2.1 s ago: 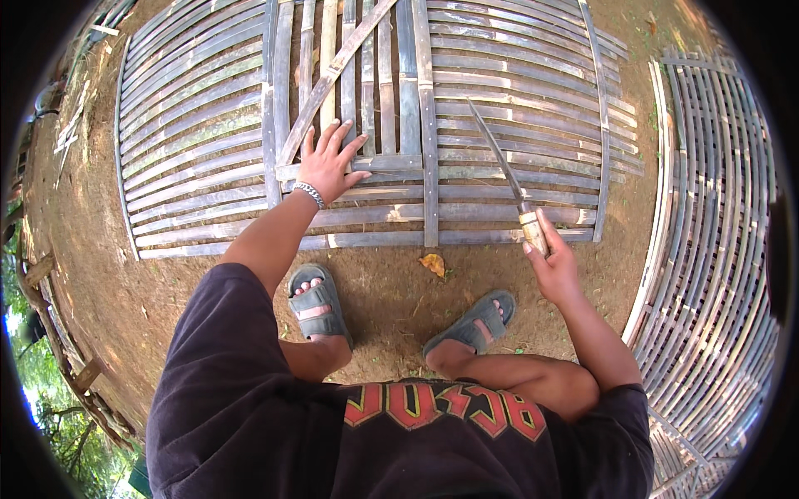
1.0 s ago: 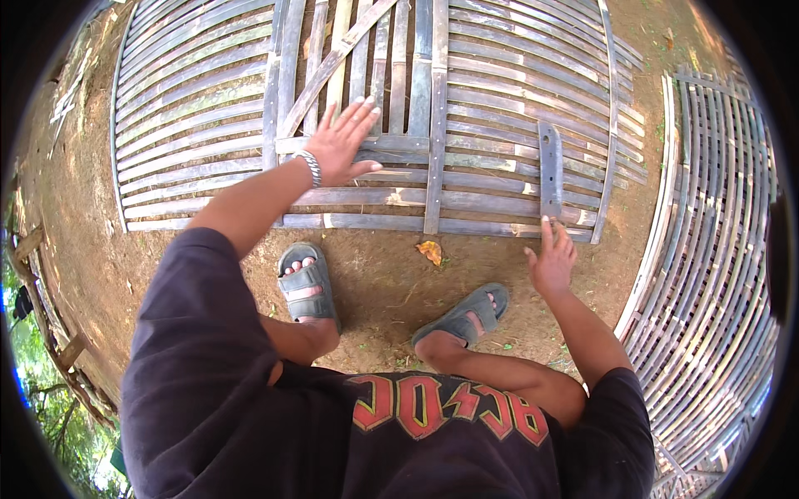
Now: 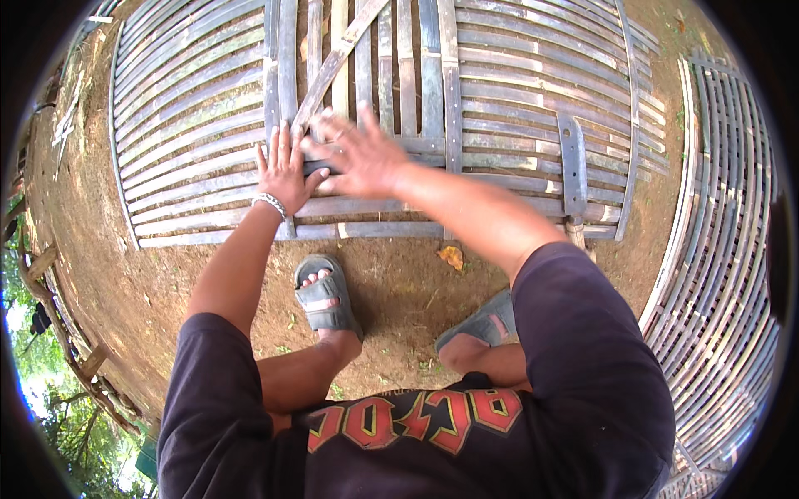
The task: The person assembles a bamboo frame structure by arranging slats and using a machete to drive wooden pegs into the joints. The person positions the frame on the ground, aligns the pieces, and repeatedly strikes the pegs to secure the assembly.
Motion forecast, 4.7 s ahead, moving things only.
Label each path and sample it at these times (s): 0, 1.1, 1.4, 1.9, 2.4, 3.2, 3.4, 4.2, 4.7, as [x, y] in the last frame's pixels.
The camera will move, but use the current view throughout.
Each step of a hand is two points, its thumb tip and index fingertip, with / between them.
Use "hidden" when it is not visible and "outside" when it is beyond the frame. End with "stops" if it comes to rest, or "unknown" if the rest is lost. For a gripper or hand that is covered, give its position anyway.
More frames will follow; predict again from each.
small bamboo door panel with diagonal brace: [365, 60] [365, 60] [365, 60] [365, 60] [365, 60] [365, 60] [355, 51] [365, 45] [357, 45]
left hand: [319, 175]/[300, 134] [263, 227]/[258, 233] [252, 228]/[250, 240] [251, 229]/[260, 232] [282, 208]/[262, 189] [299, 197]/[273, 160] [301, 198]/[274, 161] [305, 190]/[262, 140] [310, 187]/[268, 137]
right hand: [317, 192]/[298, 150] [448, 192]/[470, 167] [450, 190]/[472, 165] [452, 187]/[474, 161] [413, 169]/[408, 134] [392, 156]/[381, 132] [393, 156]/[383, 133] [398, 144]/[391, 134] [395, 159]/[392, 142]

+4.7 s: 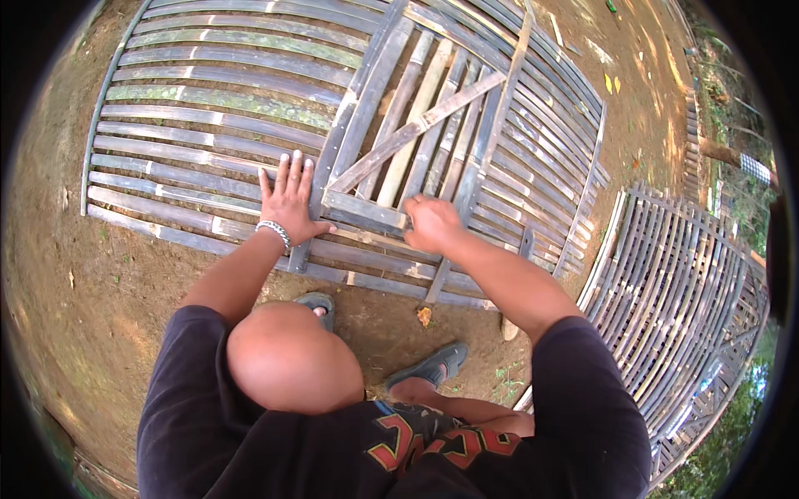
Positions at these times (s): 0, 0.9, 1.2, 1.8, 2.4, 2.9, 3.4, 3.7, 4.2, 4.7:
machete with wooden handle: [523, 249] [523, 249] [523, 249] [523, 249] [523, 249] [523, 249] [518, 283] [518, 281] [583, 353] [538, 321]
small bamboo door panel with diagonal brace: [422, 122] [512, 11] [493, 38] hidden hidden hidden hidden hidden hidden hidden
right hand: [418, 232]/[419, 217] [619, 45]/[642, 17] [550, 178]/[568, 144] [415, 315]/[421, 292] [427, 297]/[434, 276] [413, 305]/[418, 283] [500, 304]/[524, 296] [495, 311]/[512, 301] [495, 328]/[496, 326] [445, 293]/[438, 297]

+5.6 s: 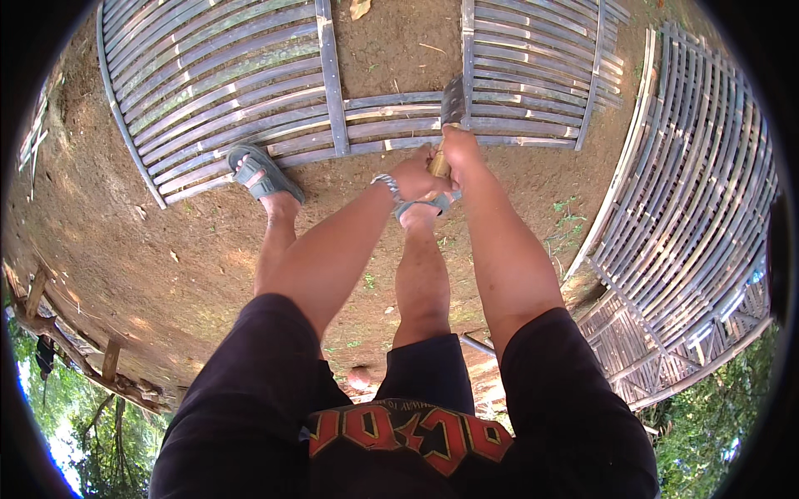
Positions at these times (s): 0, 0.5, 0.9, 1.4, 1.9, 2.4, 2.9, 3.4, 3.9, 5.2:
machete with wooden handle: [449, 122] [443, 128] [426, 130] [360, 143] [385, 130] [343, 152] [377, 132] [346, 142] [410, 130] [348, 146]
left hand: [448, 189]/[420, 148] [430, 200]/[419, 153] [409, 200]/[403, 145] [351, 220]/[337, 160] [253, 239]/[231, 220] [251, 263]/[239, 250] [242, 263]/[231, 254] [240, 268]/[230, 259] [231, 270]/[223, 262] [238, 264]/[230, 256]
right hand: [444, 127]/[440, 136] [438, 133]/[443, 140] [426, 134]/[420, 138] [366, 147]/[361, 150] [366, 133]/[367, 133] [348, 148]/[348, 153] [361, 133]/[364, 137] [344, 137]/[342, 144] [387, 133]/[387, 133] [346, 147]/[344, 151]

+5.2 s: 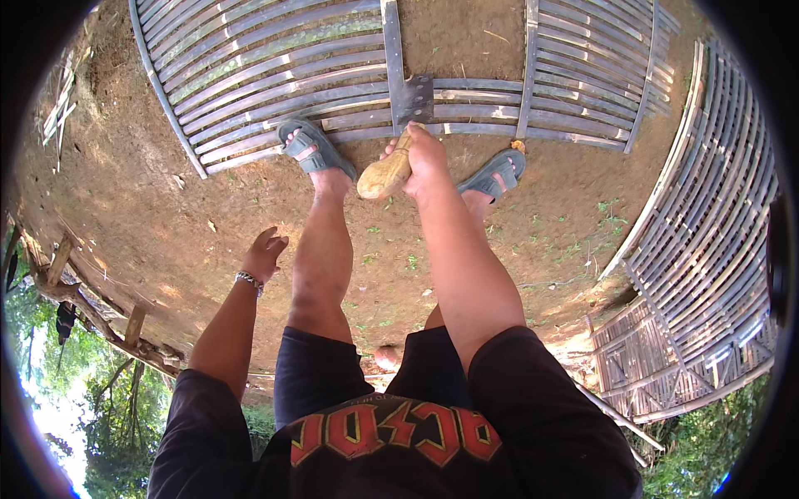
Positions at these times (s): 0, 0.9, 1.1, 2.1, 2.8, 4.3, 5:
machete with wooden handle: [411, 127] [451, 158] [432, 159] [424, 155] [428, 143] stops
left hand: [284, 240]/[275, 231] [389, 98]/[382, 83] [403, 83]/[397, 71] [388, 68]/[383, 66] [365, 90]/[360, 85] [384, 84]/[380, 80] [367, 74]/[367, 74]
right hand: [408, 128]/[405, 132] [431, 194]/[452, 176] [417, 201]/[442, 176] [413, 198]/[438, 169] [415, 124]/[422, 104] [411, 72]/[412, 70] [425, 75]/[427, 68]

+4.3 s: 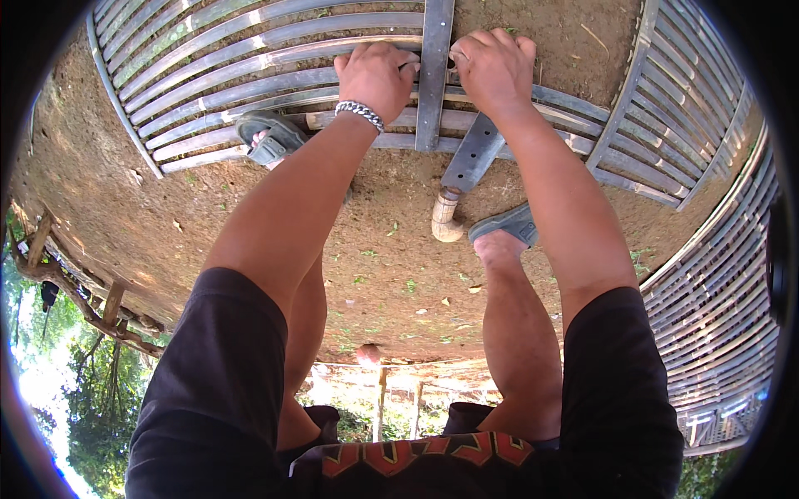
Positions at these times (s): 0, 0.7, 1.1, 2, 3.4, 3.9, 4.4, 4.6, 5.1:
machete with wooden handle: [464, 171] [464, 171] [464, 171] [471, 188] [646, 199] [642, 182] [652, 196] [656, 172] [667, 251]
left hand: [412, 66]/[406, 59] [388, 48]/[386, 47] [239, 42]/[249, 48] [198, 321]/[191, 315] [465, 340]/[458, 312] [467, 333]/[462, 307] [471, 332]/[467, 308] [471, 329]/[466, 303] [450, 305]/[443, 287]
right hand: [458, 55]/[460, 53] [480, 65]/[484, 54] [492, 114]/[502, 106] [428, 236]/[455, 226] [638, 233]/[646, 204] [646, 229]/[652, 202] [652, 225]/[658, 198] [654, 223]/[660, 196] [646, 287]/[658, 262]

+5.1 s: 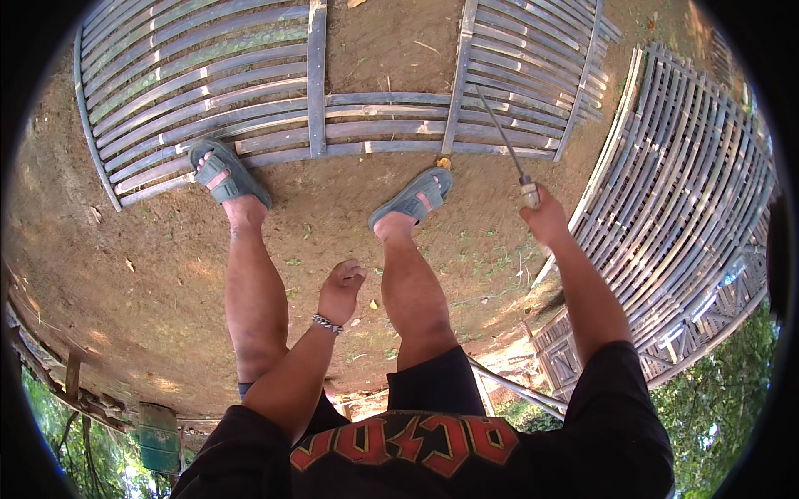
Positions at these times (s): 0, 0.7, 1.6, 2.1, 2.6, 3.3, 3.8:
machete with wooden handle: [518, 168] [530, 240] [499, 119] [481, 113] [465, 125] [450, 103] [468, 122]
left hand: [359, 274]/[352, 265] [347, 183]/[345, 182] [359, 134]/[360, 143] [366, 143]/[369, 152] [372, 147]/[374, 155] [374, 149]/[377, 156] [378, 151]/[379, 160]
right hand: [522, 211]/[528, 190] [532, 272]/[540, 250] [516, 137]/[512, 115] [498, 124]/[492, 102] [487, 128]/[480, 98] [484, 113]/[480, 93] [492, 125]/[489, 101]

